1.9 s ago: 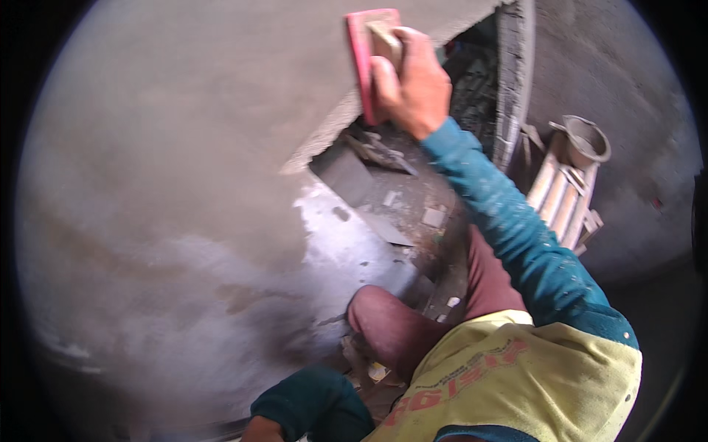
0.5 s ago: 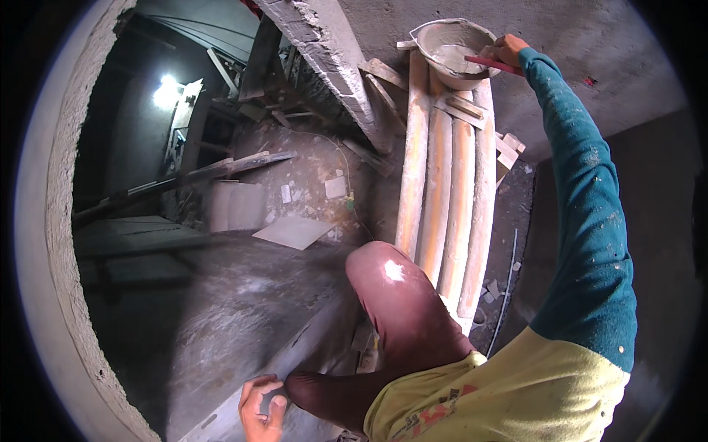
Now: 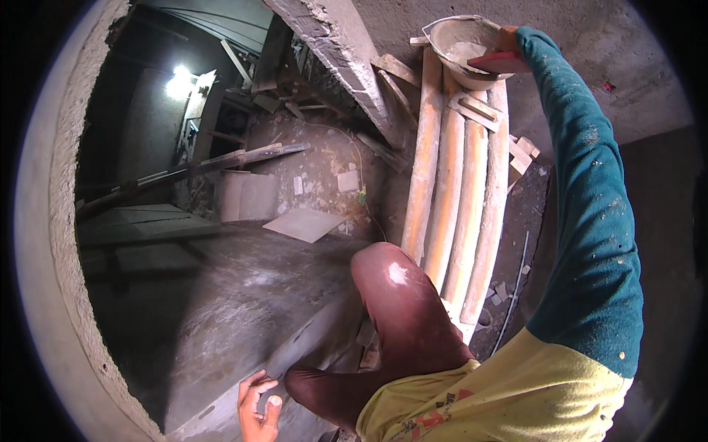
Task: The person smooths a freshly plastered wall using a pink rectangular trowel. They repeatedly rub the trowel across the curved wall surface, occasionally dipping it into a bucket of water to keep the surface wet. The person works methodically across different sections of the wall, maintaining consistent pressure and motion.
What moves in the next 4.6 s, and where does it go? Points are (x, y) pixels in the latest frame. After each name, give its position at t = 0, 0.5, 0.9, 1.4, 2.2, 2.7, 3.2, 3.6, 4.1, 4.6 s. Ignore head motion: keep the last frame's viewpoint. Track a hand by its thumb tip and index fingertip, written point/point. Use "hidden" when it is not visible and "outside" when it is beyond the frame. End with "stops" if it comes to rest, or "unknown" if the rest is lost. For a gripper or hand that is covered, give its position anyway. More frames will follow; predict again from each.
pink rectangular trowel with wooden handle: (498, 62) (495, 54) (350, 184) (186, 432) (176, 438) (159, 441) (164, 438) (180, 441) (157, 436) outside
left hand: (278, 397)/(273, 383) (284, 404)/(274, 390) (201, 431)/(188, 427) outside outside stops
right hand: (496, 49)/(500, 46) (503, 44)/(489, 42) (370, 174)/(347, 158) (197, 435)/(173, 426) (192, 438)/(175, 441) (175, 434)/outside (180, 434)/outside (197, 440)/outside (177, 436)/outside (166, 440)/outside

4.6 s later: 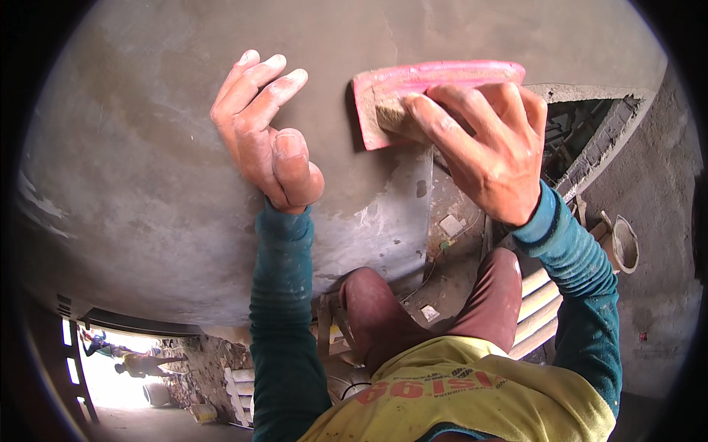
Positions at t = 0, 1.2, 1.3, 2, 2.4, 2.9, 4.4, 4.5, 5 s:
pink rectangular trowel with wooden handle: (420, 97) (425, 76) (429, 122) (422, 140) (418, 56) (422, 67) (422, 77) (425, 16) (424, 57)
left hand: (281, 131)/(288, 71) (291, 131)/(305, 80) (291, 129)/(305, 78) (290, 133)/(304, 79) (293, 133)/(305, 80) (295, 131)/(310, 79) (296, 135)/(312, 81) stops
right hand: (444, 132)/(415, 101) (459, 114)/(423, 83) (453, 163)/(420, 136) (444, 176)/(416, 149) (457, 92)/(413, 59) (455, 98)/(424, 66) (463, 112)/(420, 78) (462, 44)/(432, 6) (464, 96)/(423, 63)

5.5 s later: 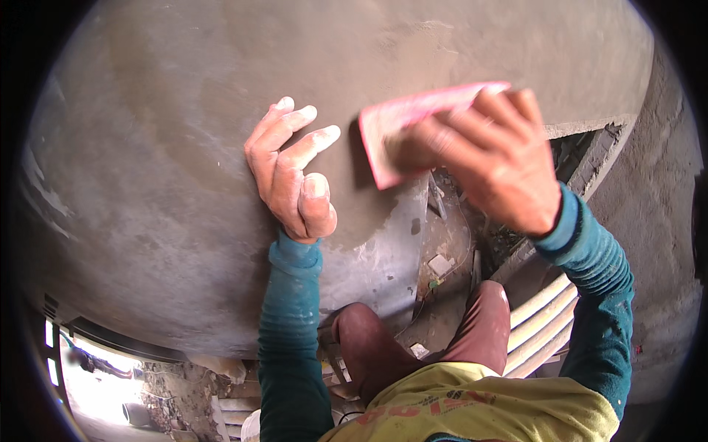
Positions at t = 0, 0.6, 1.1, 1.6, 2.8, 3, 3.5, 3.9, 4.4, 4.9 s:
pink rectangular trowel with wooden handle: (420, 127) (431, 129) (438, 140) (489, 83) (405, 128) (458, 74) (345, 151) (439, 198) (437, 156) (423, 213)
left hand: (312, 175)/(325, 129) (311, 178)/(326, 131) (310, 179)/(324, 131) (320, 172)/(330, 129) (305, 185)/(301, 164) (303, 176)/(299, 156) (280, 199)/(258, 151) (313, 163)/(288, 131) (327, 152)/(312, 121) (326, 155)/(319, 125)
right hand: (457, 151)/(422, 122) (459, 157)/(434, 130) (464, 171)/(438, 153) (502, 94)/(516, 65) (445, 142)/(422, 121) (477, 104)/(491, 64) (379, 169)/(373, 126) (460, 216)/(445, 193) (457, 181)/(438, 164) (446, 232)/(432, 211)

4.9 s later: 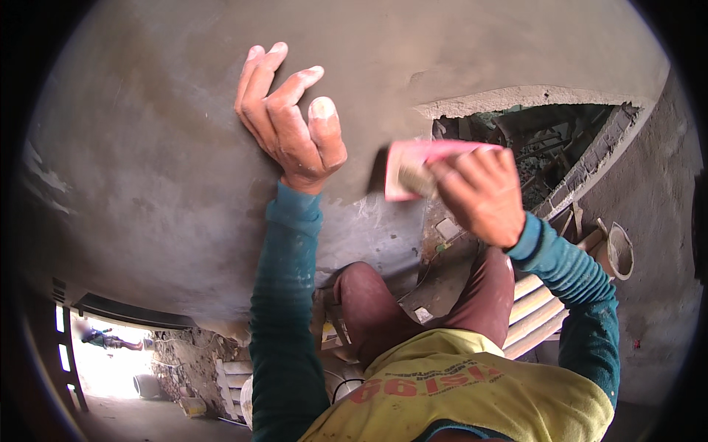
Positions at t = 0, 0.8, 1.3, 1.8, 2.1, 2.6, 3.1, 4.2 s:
pink rectangular trowel with wooden handle: (427, 167) (456, 66) (542, 59) (439, 62) (536, 27) (413, 117) (391, 161) (400, 137)
left hand: (318, 99)/(311, 68) (324, 97)/(321, 70) (323, 97)/(324, 71) (321, 97)/(322, 74) (323, 96)/(326, 70) (316, 108)/(317, 76) (306, 118)/(304, 77) (309, 118)/(308, 76)
right hand: (451, 189)/(437, 165) (448, 83)/(479, 66) (532, 50)/(559, 64) (433, 87)/(466, 64) (535, 17)/(563, 33) (414, 146)/(436, 124) (401, 193)/(412, 164) (406, 167)/(421, 135)

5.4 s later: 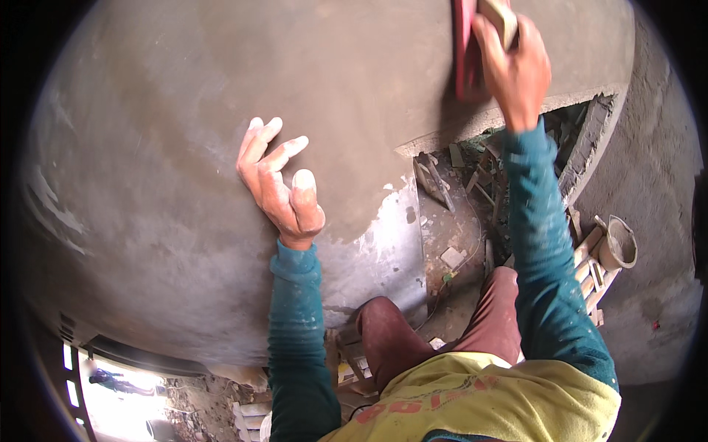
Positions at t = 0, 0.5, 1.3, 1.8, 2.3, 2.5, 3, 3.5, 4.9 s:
pink rectangular trowel with wooden handle: (479, 39) (405, 35) (425, 37) (409, 2) (411, 28) (364, 21) outside outside outside
left hand: (299, 173)/(299, 140) (304, 162)/(294, 135) (342, 121)/(341, 92) (342, 126)/(345, 101) (339, 128)/(344, 105) (336, 127)/(343, 104) (338, 133)/(347, 108) (335, 131)/(337, 109) (317, 134)/(316, 112)
right hand: (477, 25)/(499, 21) (413, 36)/(436, 20) (434, 54)/(401, 24) (428, 14)/outside (426, 49)/(375, 17) (393, 49)/(337, 24) (414, 10)/outside (358, 7)/outside outside

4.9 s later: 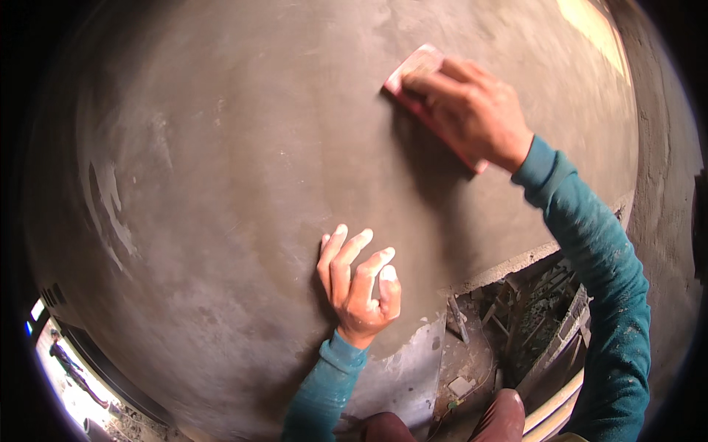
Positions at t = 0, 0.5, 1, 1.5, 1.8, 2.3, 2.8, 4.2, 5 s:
pink rectangular trowel with wooden handle: (431, 102) (419, 15) (403, 60) (391, 49) outside (403, 105) (448, 181) (477, 281) (471, 279)
left hand: (383, 271)/(386, 253) (404, 268)/(406, 250) (389, 268)/(389, 248) (384, 268)/(383, 252) (405, 265)/(405, 248) (380, 269)/(380, 251) (389, 258)/(389, 240) (378, 249)/(381, 233) (376, 254)/(383, 235)
right hand: (441, 98)/(406, 81) outside (388, 24)/(350, 14) (376, 20)/(344, 8) outside (404, 80)/(369, 65) (458, 177)/(431, 160) (476, 300)/(471, 275) (471, 297)/(465, 270)

